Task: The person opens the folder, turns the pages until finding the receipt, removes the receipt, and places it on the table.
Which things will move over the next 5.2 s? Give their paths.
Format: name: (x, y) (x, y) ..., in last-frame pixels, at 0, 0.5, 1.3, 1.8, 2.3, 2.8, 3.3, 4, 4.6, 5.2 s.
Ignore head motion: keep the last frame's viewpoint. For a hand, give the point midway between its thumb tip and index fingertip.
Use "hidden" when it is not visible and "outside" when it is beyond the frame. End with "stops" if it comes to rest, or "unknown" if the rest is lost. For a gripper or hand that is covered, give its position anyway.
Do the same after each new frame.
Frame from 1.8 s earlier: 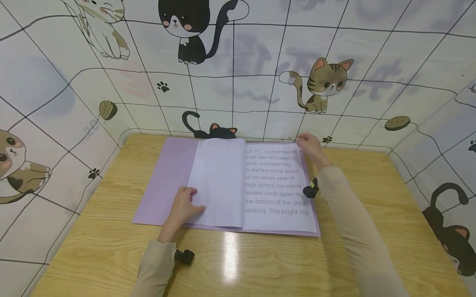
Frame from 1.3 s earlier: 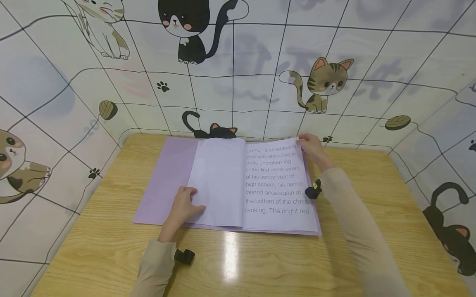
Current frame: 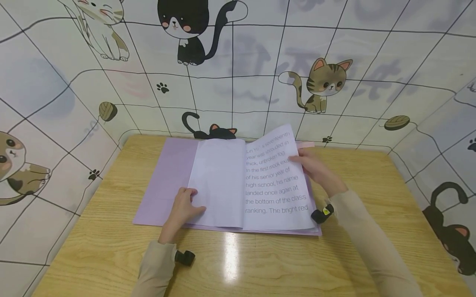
white page with large printed text: (275, 179) (272, 177) (271, 176) (269, 174) (264, 173) (260, 171) (257, 168) (253, 167) (237, 173) (227, 175)
left hand: (203, 201) (203, 202) (206, 201) (222, 201) (246, 206) (259, 204) (266, 197) (247, 192) (221, 188) (206, 192)
right hand: (290, 156) (286, 164) (284, 161) (278, 157) (271, 153) (265, 151) (259, 151) (258, 153) (263, 156) (269, 158)

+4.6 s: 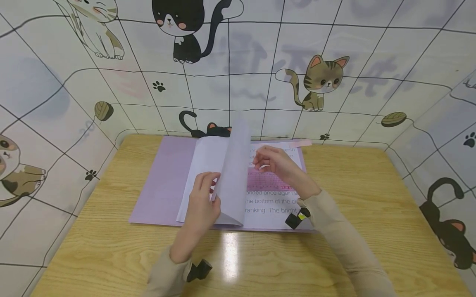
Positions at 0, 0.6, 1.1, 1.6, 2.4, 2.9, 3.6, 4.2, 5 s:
white page with large printed text: (234, 172) (224, 174) (219, 176) (216, 179) stops
left hand: (218, 186) (203, 191) (194, 196) (190, 199) (189, 206) (193, 207) (204, 204) stops
right hand: (260, 155) (266, 156) (272, 157) (280, 158) (294, 158) (296, 161) (293, 164) stops

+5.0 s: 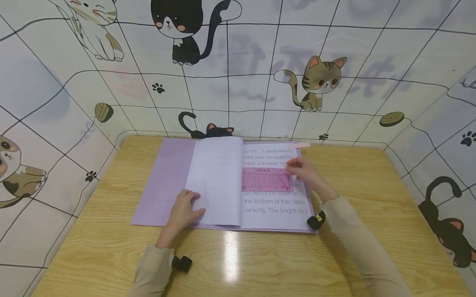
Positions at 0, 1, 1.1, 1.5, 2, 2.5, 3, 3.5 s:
right hand: (290, 166) (291, 175) (291, 176) (291, 176) (290, 178) (289, 171) stops

